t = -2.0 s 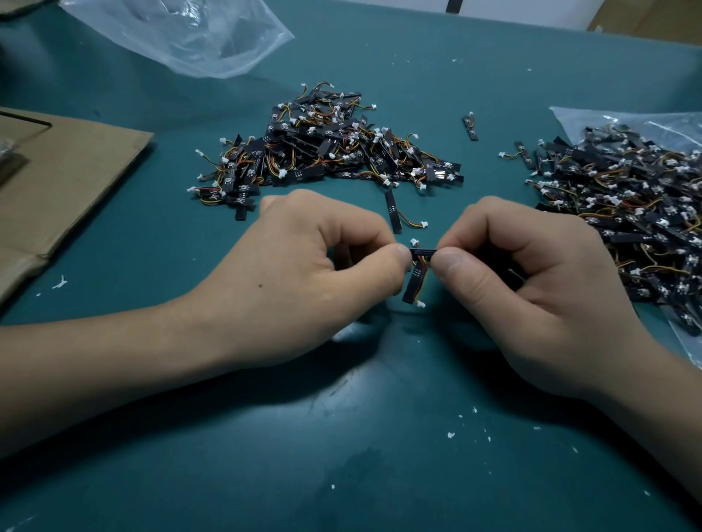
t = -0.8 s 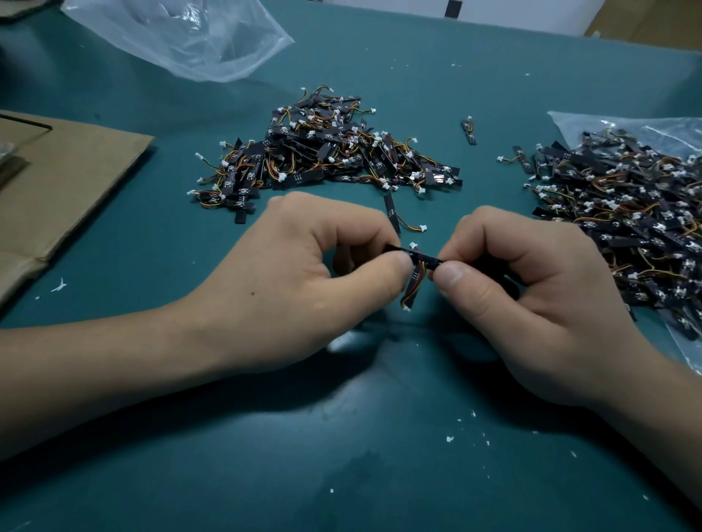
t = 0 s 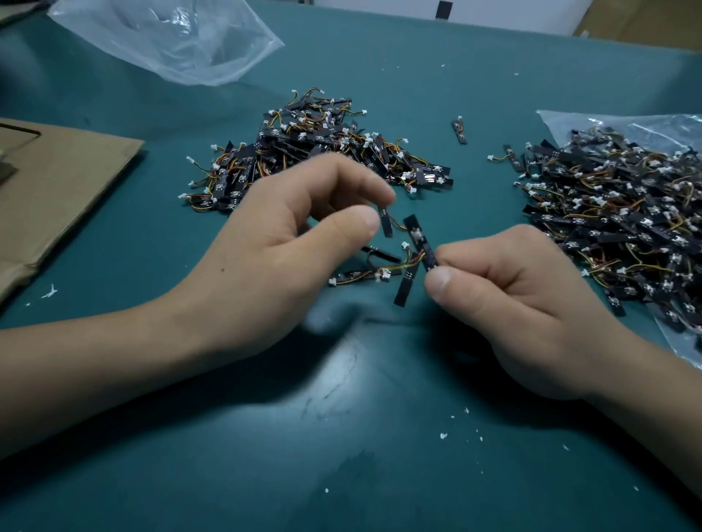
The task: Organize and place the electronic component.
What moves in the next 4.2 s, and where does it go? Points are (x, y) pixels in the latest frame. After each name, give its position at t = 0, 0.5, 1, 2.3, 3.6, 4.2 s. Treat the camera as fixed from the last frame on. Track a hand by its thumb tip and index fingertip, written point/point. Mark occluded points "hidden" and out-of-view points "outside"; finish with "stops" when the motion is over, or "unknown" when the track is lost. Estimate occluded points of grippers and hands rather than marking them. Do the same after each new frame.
small black circuit board with wire: (421, 243) (615, 119) hidden hidden hidden hidden
small black circuit board with wire: (385, 219) (385, 208) hidden (405, 269) (409, 281) (408, 290)
small black circuit board with wire: (406, 285) (411, 276) (408, 257) stops
left hand: (380, 221)/(398, 214) (410, 268)/(419, 215) (393, 232)/(402, 185) (380, 253)/(375, 288) (386, 268)/(367, 300) (382, 275)/(358, 307)
right hand: (424, 267)/(490, 304) (518, 172)/(494, 193) (454, 213)/(450, 171) (420, 255)/(432, 290) (425, 276)/(441, 319) (418, 286)/(440, 326)

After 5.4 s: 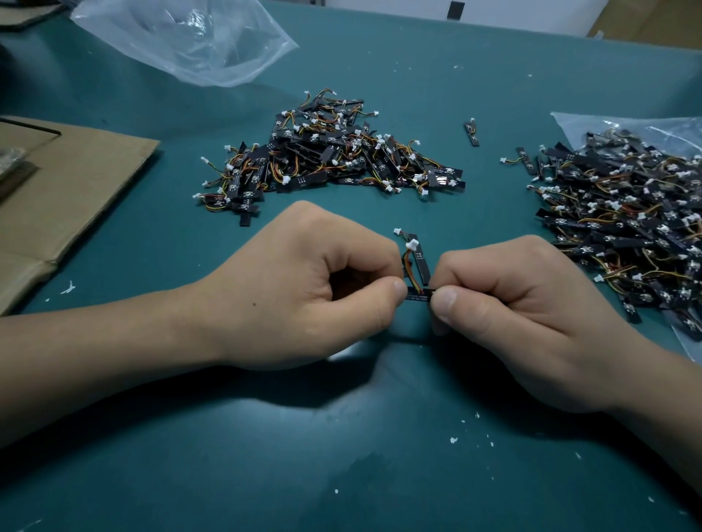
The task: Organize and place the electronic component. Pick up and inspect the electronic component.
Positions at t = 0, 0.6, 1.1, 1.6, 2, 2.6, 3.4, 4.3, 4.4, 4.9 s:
small black circuit board with wire: (419, 294) (424, 296) (424, 293) (422, 299) (423, 299) (440, 239) hidden hidden hidden hidden
small black circuit board with wire: hidden hidden hidden hidden hidden (400, 260) (416, 249) (416, 264) (415, 271) (413, 278)
left hand: (393, 281)/(366, 309) (397, 280)/(378, 308) (401, 275)/(377, 306) (396, 279)/(373, 307) (398, 278)/(376, 308) (389, 227)/(414, 204) (395, 243)/(406, 246) (394, 256)/(382, 277) (391, 261)/(379, 281) (392, 266)/(369, 288)
right hand: (430, 286)/(447, 327) (440, 288)/(461, 328) (436, 286)/(461, 329) (435, 289)/(457, 334) (437, 288)/(460, 332) (461, 247)/(506, 306) (421, 264)/(425, 277) (429, 261)/(430, 294) (427, 267)/(435, 300) (428, 277)/(433, 305)

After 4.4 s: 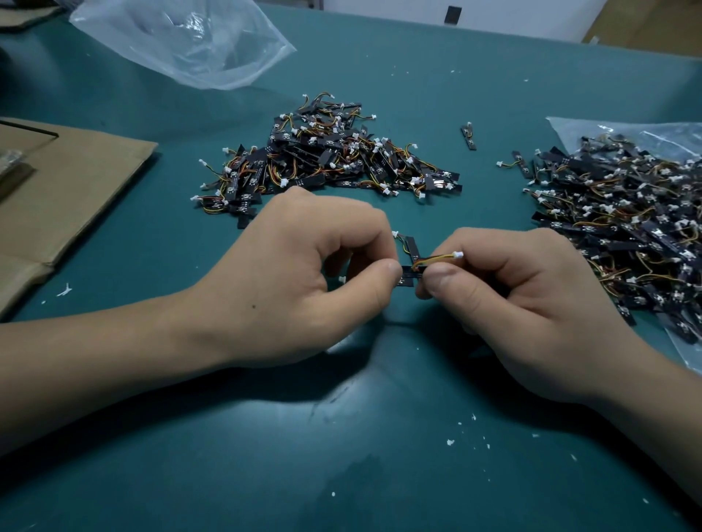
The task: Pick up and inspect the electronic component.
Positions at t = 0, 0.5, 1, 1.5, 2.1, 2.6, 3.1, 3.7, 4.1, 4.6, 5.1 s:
small black circuit board with wire: (412, 272) (410, 279) (411, 279) (413, 281) (415, 283) (538, 107) hidden hidden hidden hidden hidden
small black circuit board with wire: (403, 282) (403, 282) (403, 282) (403, 282) (403, 282) (403, 282) (402, 261) (415, 257) (418, 255) (419, 253) (423, 262)
left hand: (389, 262)/(377, 283) (390, 268)/(367, 289) (388, 269)/(374, 288) (388, 274)/(374, 291) (391, 278)/(373, 299) (380, 245)/(397, 224) (386, 243)/(381, 254) (402, 249)/(403, 257) (403, 246)/(397, 256) (397, 247)/(390, 256) (403, 254)/(401, 259)
right hand: (424, 268)/(432, 302) (425, 278)/(430, 306) (427, 280)/(420, 306) (427, 281)/(421, 305) (435, 279)/(437, 313) (517, 185)/(494, 240) (435, 248)/(422, 236) (425, 256)/(439, 274) (424, 252)/(442, 271) (429, 263)/(444, 268) (434, 268)/(451, 276)

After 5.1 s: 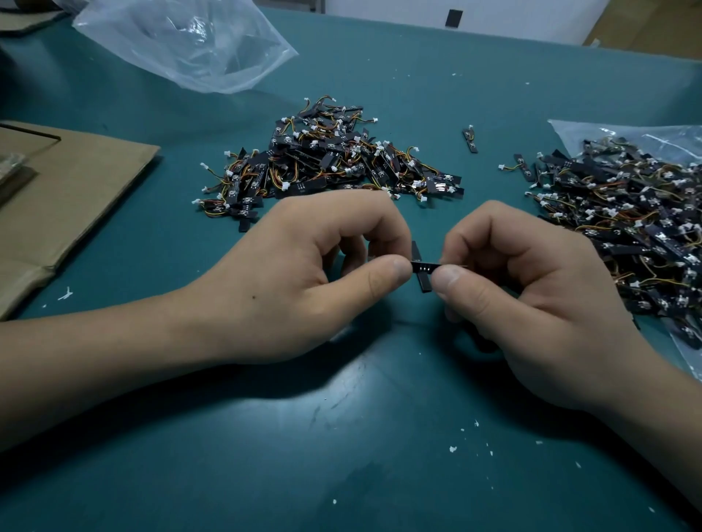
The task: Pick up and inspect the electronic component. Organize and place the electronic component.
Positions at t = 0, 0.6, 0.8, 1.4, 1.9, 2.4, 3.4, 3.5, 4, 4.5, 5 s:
small black circuit board with wire: (424, 268) (416, 254) (416, 253) (412, 254) (410, 245) (419, 242) (418, 259) (416, 259) (413, 273) (431, 243) hidden
small black circuit board with wire: (421, 272) (421, 272) (421, 272) (421, 272) (421, 272) (421, 272) (421, 272) (421, 272) (421, 272) (421, 272) (404, 265)
left hand: (404, 258)/(402, 264) (401, 248)/(393, 267) (396, 246)/(387, 266) (392, 240)/(409, 251) (398, 265)/(419, 242) (407, 247)/(395, 284) (400, 257)/(402, 273) (398, 257)/(401, 276) (394, 267)/(396, 284) (396, 235)/(416, 201) (380, 267)/(413, 221)
right hand: (436, 273)/(452, 281) (433, 250)/(436, 267) (431, 256)/(427, 279) (436, 249)/(430, 278) (443, 245)/(437, 275) (458, 236)/(444, 267) (437, 257)/(433, 288) (435, 264)/(432, 291) (426, 282)/(439, 316) (450, 251)/(482, 306) (409, 278)/(422, 275)

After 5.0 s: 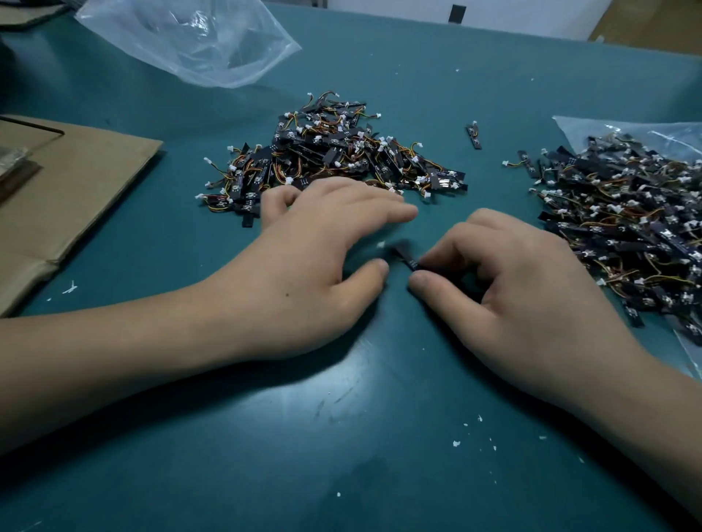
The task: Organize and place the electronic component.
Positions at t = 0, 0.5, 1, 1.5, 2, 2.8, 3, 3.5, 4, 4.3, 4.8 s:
small black circuit board with wire: (408, 260) (417, 254) (425, 256) (405, 289) (424, 273) (420, 277) (421, 275) hidden hidden hidden hidden
left hand: (385, 262)/(418, 217) (400, 240)/(400, 248) (404, 238)/(401, 244) (415, 256)/(417, 227) (414, 270)/(411, 297) (404, 270)/(403, 301) (403, 269)/(405, 297) (381, 202)/(388, 241) (380, 244)/(387, 199) (392, 263)/(394, 224) (391, 251)/(415, 237)
right hand: (414, 274)/(425, 270) (425, 261)/(433, 282) (446, 246)/(464, 290) (434, 273)/(444, 312) (425, 281)/(444, 310) (426, 284)/(435, 309) (427, 280)/(439, 309) (469, 229)/(456, 196) (421, 266)/(445, 316) (408, 287)/(435, 319) (412, 275)/(423, 255)

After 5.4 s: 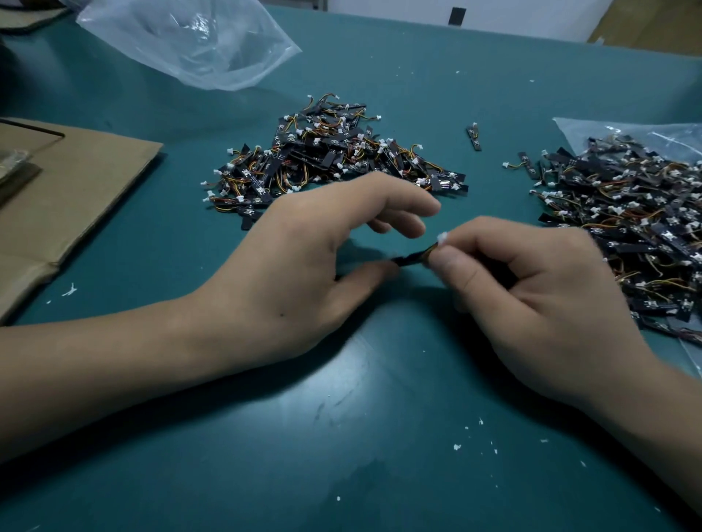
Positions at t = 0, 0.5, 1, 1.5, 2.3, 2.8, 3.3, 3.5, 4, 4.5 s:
small black circuit board with wire: (415, 258) (434, 242) (426, 293) (428, 265) (421, 286) (422, 290) (423, 291) (422, 291) (422, 290) (419, 297)
left hand: (390, 262)/(429, 198) (410, 245)/(407, 246) (422, 264)/(407, 270) (411, 252)/(401, 268) (400, 287)/(400, 305) (401, 287)/(401, 311) (403, 285)/(397, 311) (403, 285)/(397, 311) (403, 284)/(398, 310) (388, 307)/(398, 317)
right hand: (439, 252)/(434, 273) (469, 230)/(461, 259) (434, 265)/(447, 296) (429, 267)/(442, 302) (435, 294)/(430, 322) (435, 296)/(455, 328) (435, 296)/(453, 326) (434, 300)/(457, 327) (430, 296)/(452, 324) (431, 303)/(460, 334)

